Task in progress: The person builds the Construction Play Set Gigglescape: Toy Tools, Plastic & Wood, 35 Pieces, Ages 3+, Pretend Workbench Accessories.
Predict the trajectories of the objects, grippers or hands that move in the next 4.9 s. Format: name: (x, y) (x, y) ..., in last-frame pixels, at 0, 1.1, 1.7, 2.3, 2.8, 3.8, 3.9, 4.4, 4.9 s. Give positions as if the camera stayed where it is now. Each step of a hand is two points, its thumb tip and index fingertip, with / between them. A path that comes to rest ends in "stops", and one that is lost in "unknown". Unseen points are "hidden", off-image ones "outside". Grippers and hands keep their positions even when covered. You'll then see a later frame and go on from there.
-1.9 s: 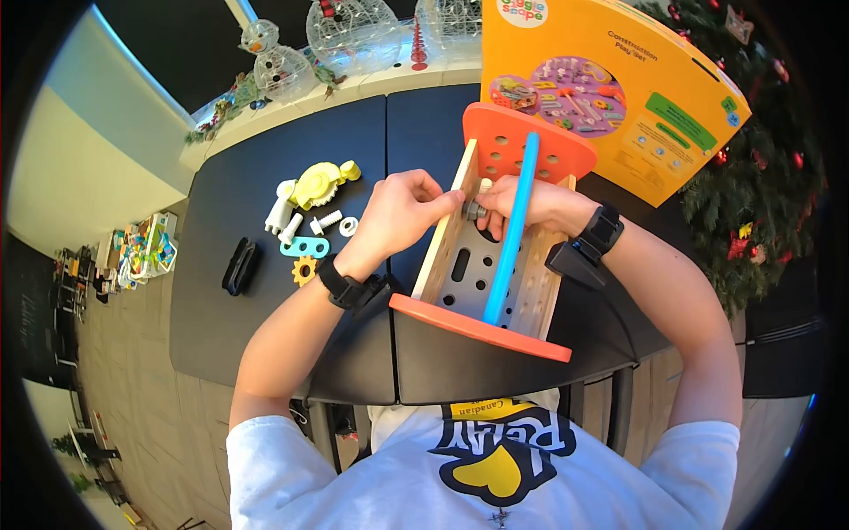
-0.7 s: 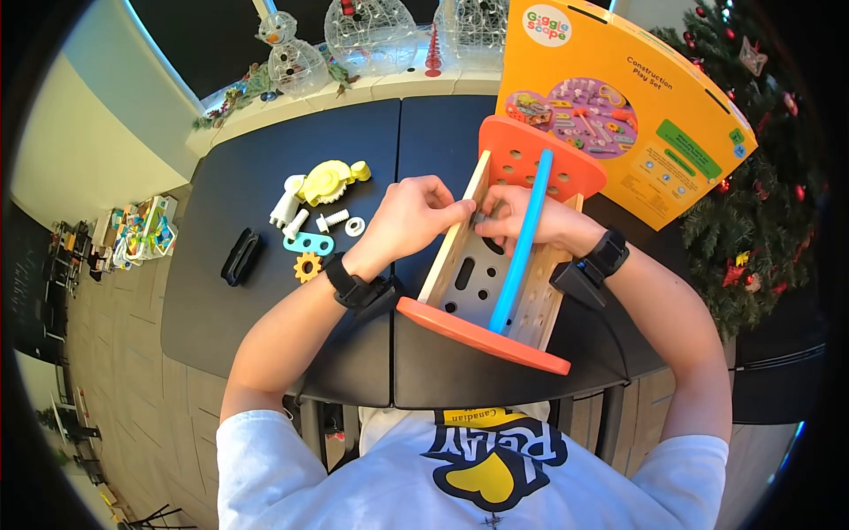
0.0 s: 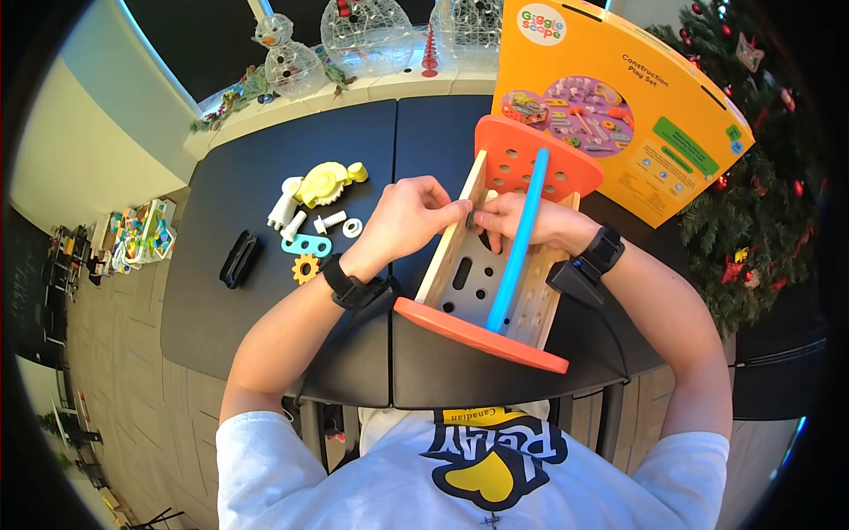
wooden toy toolbox with red ends and blue handle: (496, 254) (499, 253) (499, 245) (481, 221) (495, 166) (489, 204) stops
gray toy bolt: (468, 216) (470, 213) (478, 219) (511, 172) (538, 134) (527, 250) stops
white toy bolt: (293, 225) (293, 225) (293, 225) (293, 225) (293, 225) (289, 223) (290, 223) (329, 221) (328, 225)
left hand: (467, 207)/(443, 213) (465, 206)/(445, 212) (421, 321)/(413, 291) (357, 174)/(399, 212) (388, 179)/(393, 137) (302, 218)/(300, 212) (299, 222)/(295, 215) (323, 233)/(322, 219) (321, 237)/(317, 221)
right hand: (475, 219)/(486, 233) (479, 217)/(487, 225) (594, 168)/(590, 152) (574, 162)/(548, 170) (605, 191)/(578, 153) (597, 238)/(608, 172) (586, 241)/(593, 176) (564, 246)/(551, 201) (565, 247)/(551, 203)

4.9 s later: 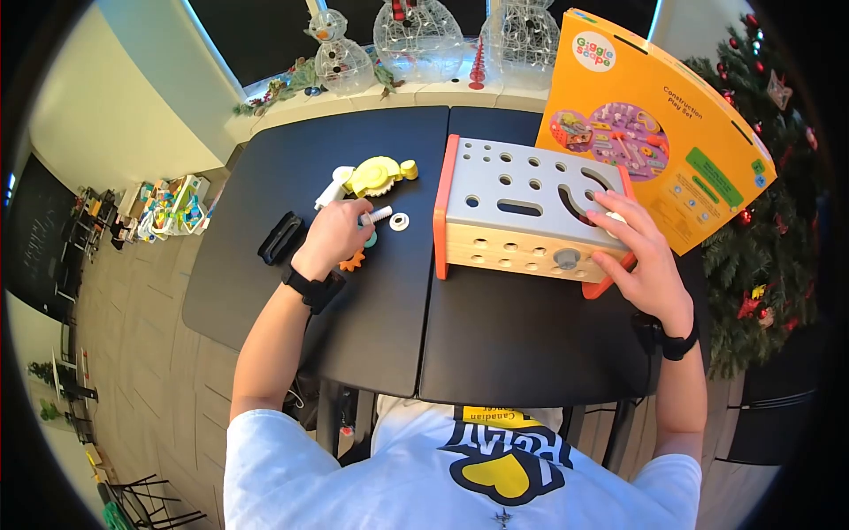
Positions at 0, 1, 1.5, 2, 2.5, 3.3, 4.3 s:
white toy bolt: (375, 216) (320, 243) (327, 253) (441, 288) (513, 272) (513, 265) (516, 257)
orange toy gear: (352, 260) (341, 257) (340, 257) (432, 300) (509, 284) (514, 256) (525, 247)
left hand: (369, 226)/(366, 211) (312, 247)/(307, 232) (325, 262)/(317, 243) (417, 308)/(415, 273) (491, 297)/(492, 271) (511, 278)/(534, 213) (520, 267)/(539, 214)
right hand: (600, 257)/(593, 215) (350, 282)/(360, 251) (350, 273)/(356, 250) (447, 317)/(440, 288) (507, 299)/(521, 274) (525, 273)/(526, 255) (559, 274)/(570, 254)

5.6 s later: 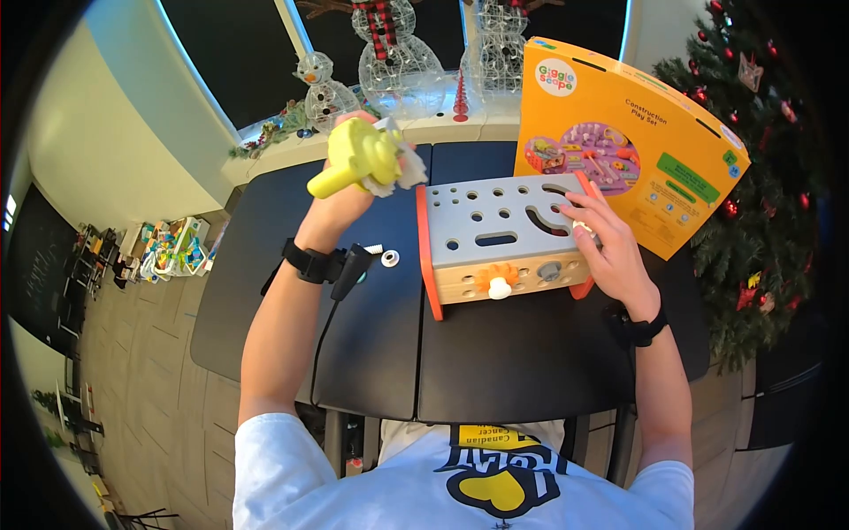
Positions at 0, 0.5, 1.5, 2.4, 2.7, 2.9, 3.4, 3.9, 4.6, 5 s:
gray toy bolt: (549, 272) (549, 272) (549, 272) (549, 272) (549, 272) (549, 272) (550, 263) (556, 231) (533, 193) (534, 196)
white toy bolt: (499, 286) (499, 286) (499, 286) (499, 286) (499, 286) (499, 286) (509, 280) (514, 247) (484, 187) (487, 191)
orange toy gear: (496, 277) (496, 277) (496, 277) (496, 277) (496, 277) (496, 277) (507, 271) (509, 244) (486, 198) (487, 201)
yellow toy circular saw: (363, 155) (437, 165) (456, 170) (456, 170) (456, 170) (456, 170) (473, 163) (439, 125) (438, 159) (440, 164)
white toy bolt: (373, 249) (373, 249) (373, 249) (384, 231) (401, 224) (413, 221) (414, 218) (416, 216) (441, 248) (440, 255)
left hand: (398, 164)/(379, 124) (443, 184)/(435, 128) (400, 189)/(388, 174) (391, 239)/(383, 224) (412, 227)/(403, 211) (421, 229)/(417, 208) (430, 300)/(435, 207) (437, 291)/(422, 185) (430, 240)/(434, 206) (423, 241)/(425, 217)
right hand: (578, 230)/(567, 211) (578, 228)/(566, 208) (581, 217)/(570, 200) (540, 233)/(542, 210) (546, 233)/(554, 206) (548, 236)/(554, 207) (591, 266)/(607, 217) (597, 261)/(590, 232) (616, 220)/(588, 215) (615, 220)/(596, 207)

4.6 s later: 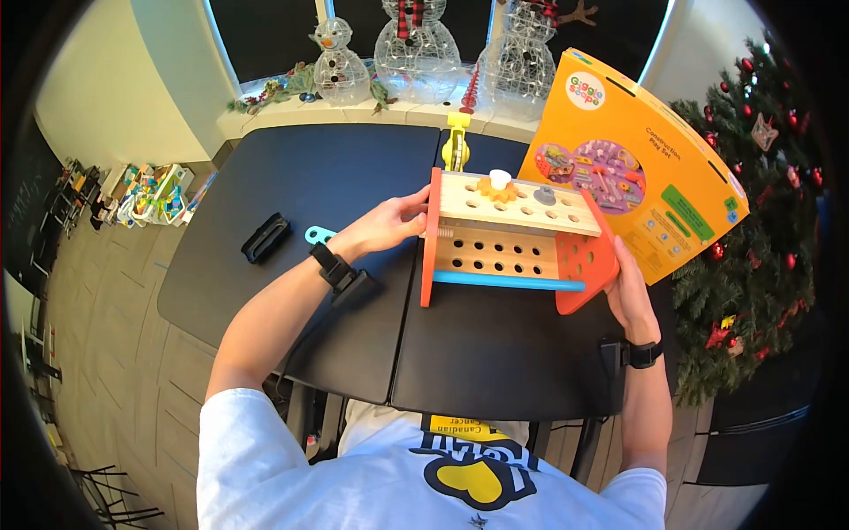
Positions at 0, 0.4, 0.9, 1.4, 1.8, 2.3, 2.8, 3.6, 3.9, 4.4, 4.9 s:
white toy nut: hidden hidden hidden (457, 253) (478, 255) (470, 247) (456, 239) stops
left hand: (436, 222)/(440, 189) (427, 221)/(430, 198) (389, 235)/(400, 227) (462, 267)/(466, 249) (464, 275)/(477, 263) (413, 226)/(413, 222) (421, 236)/(420, 231) stops
right hand: (618, 237)/(590, 228) (618, 237)/(600, 221) (569, 282)/(568, 261) (472, 297)/(468, 241) (476, 271)/(477, 252) (461, 259)/(476, 245) (457, 246)/(451, 217) (461, 248)/(457, 233) (462, 241)/(459, 231) (464, 239)/(460, 231) (461, 245)/(458, 232)

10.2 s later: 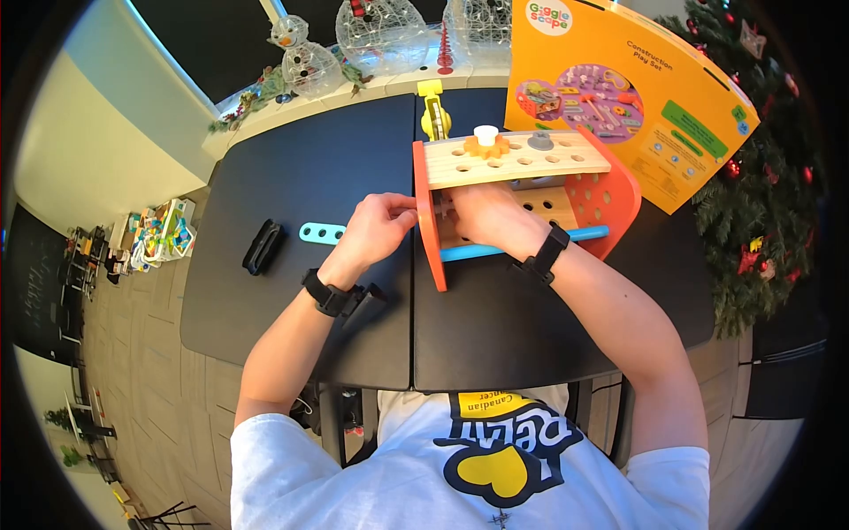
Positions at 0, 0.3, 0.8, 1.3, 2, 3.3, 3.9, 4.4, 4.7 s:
left hand: (413, 211)/(418, 206) (414, 211)/(419, 206) (415, 210)/(419, 206) (414, 211)/(420, 207) (415, 211)/(420, 206) (414, 212)/(420, 206) (416, 212)/(421, 207) (418, 194)/(419, 201) (409, 152)/(427, 178)
right hand: (455, 212)/(448, 196) (454, 207)/(447, 193) (453, 224)/(453, 213) (456, 207)/(446, 194) (456, 211)/(446, 198) (452, 224)/(443, 206) (445, 218)/(435, 201) (476, 224)/(478, 214) (605, 135)/(612, 131)

